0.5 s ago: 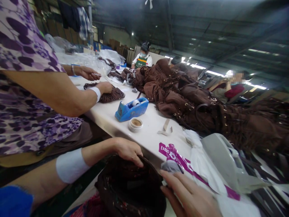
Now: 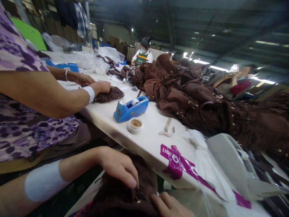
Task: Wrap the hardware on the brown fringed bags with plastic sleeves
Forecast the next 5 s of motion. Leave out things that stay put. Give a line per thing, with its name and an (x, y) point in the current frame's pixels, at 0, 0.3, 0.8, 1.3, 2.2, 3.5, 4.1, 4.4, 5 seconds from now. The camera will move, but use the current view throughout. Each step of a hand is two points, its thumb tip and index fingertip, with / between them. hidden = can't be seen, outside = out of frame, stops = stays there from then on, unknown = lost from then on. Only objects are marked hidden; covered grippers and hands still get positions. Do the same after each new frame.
brown fringed bag: (126, 194) (137, 187) (199, 112) (170, 123) (173, 123) (171, 126) (169, 126) (168, 122) (169, 126)
left hand: (135, 191)/(137, 195) (126, 195)/(140, 194) (217, 45)/(241, 49) (178, 144)/(178, 145) (179, 136)/(174, 144) (179, 146)/(175, 146) (177, 150)/(173, 146) (180, 149)/(175, 147) (174, 151)/(174, 147)

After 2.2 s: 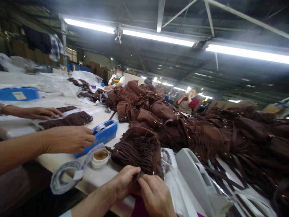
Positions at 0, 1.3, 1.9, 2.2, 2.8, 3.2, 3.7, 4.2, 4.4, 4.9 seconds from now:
brown fringed bag: (138, 151) (137, 153) (136, 153) (134, 149) (136, 154) (136, 155) (134, 152) stops
left hand: (144, 165)/(141, 176) (142, 180)/(141, 180) (144, 184)/(140, 180) (145, 184)/(142, 180) (141, 186)/(141, 181) (141, 185)/(139, 179) (140, 187)/(141, 182) (139, 196)/(138, 187) (137, 197)/(138, 190) (140, 179)/(139, 188)
right hand: (145, 182)/(139, 180) (141, 192)/(136, 187) (169, 150)/(165, 149) (148, 162)/(145, 161) (195, 175)/(188, 179) (155, 200)/(155, 203) (143, 182)/(131, 163) (146, 183)/(129, 172) (146, 182)/(133, 178) (143, 180)/(134, 171)

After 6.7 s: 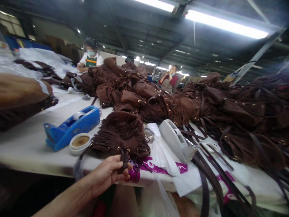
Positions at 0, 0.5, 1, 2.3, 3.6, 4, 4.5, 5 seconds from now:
brown fringed bag: (121, 137) (120, 139) (119, 138) (118, 139) (117, 140) (118, 141) (116, 142) (114, 141)
translucent white plastic sleeve: hidden hidden (145, 195) (117, 199) (142, 191) (137, 198) (128, 198) (115, 190)
left hand: (127, 164)/(127, 162) (123, 166)/(130, 157) (122, 168)/(130, 158) (129, 158)/(128, 161) (130, 170)/(128, 163) (125, 152)/(124, 165) (126, 159)/(123, 168) (126, 163)/(112, 178)

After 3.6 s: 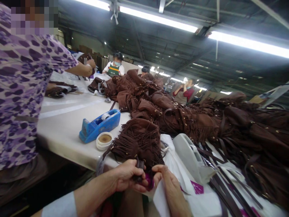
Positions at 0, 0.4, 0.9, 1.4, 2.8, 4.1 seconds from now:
translucent white plastic sleeve: (161, 198) (155, 203) (145, 200) (134, 189) (136, 183) (135, 185)
left hand: (150, 174)/(145, 168) (144, 157)/(142, 168) (148, 162)/(141, 171) (148, 166)/(133, 177) (134, 169)/(133, 178) (134, 167)/(133, 168)
right hand: (162, 165)/(151, 172) (153, 193)/(148, 177) (156, 180)/(156, 187) (149, 165)/(147, 170) (140, 167)/(141, 170) (145, 169)/(141, 170)

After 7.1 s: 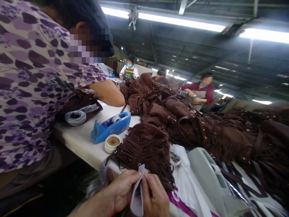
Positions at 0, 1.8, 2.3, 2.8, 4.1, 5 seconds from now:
brown fringed bag: (145, 151) (143, 151) (143, 147) (141, 145) (142, 147) (143, 149)
translucent white plastic sleeve: (138, 193) (137, 184) (139, 188) (137, 182) (141, 177) (140, 183)
right hand: (144, 179)/(139, 175) (145, 177)/(142, 184) (145, 167)/(147, 163) (145, 166)/(149, 161) (220, 169)/(221, 171) (161, 190)/(166, 202)

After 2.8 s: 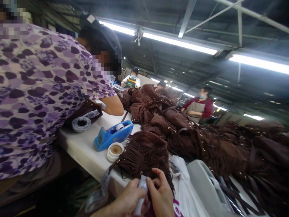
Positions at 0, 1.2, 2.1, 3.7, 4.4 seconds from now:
translucent white plastic sleeve: (141, 194) (145, 189) (144, 195) (143, 198) (145, 204)
left hand: (150, 195)/(148, 187) (155, 190)/(146, 193) (150, 199)/(149, 193) (154, 187)/(152, 191) (154, 194)/(156, 194)
right hand: (149, 178)/(152, 173) (222, 186)/(223, 188) (169, 202)/(172, 216) (151, 200)/(153, 198) (148, 191)/(148, 205)

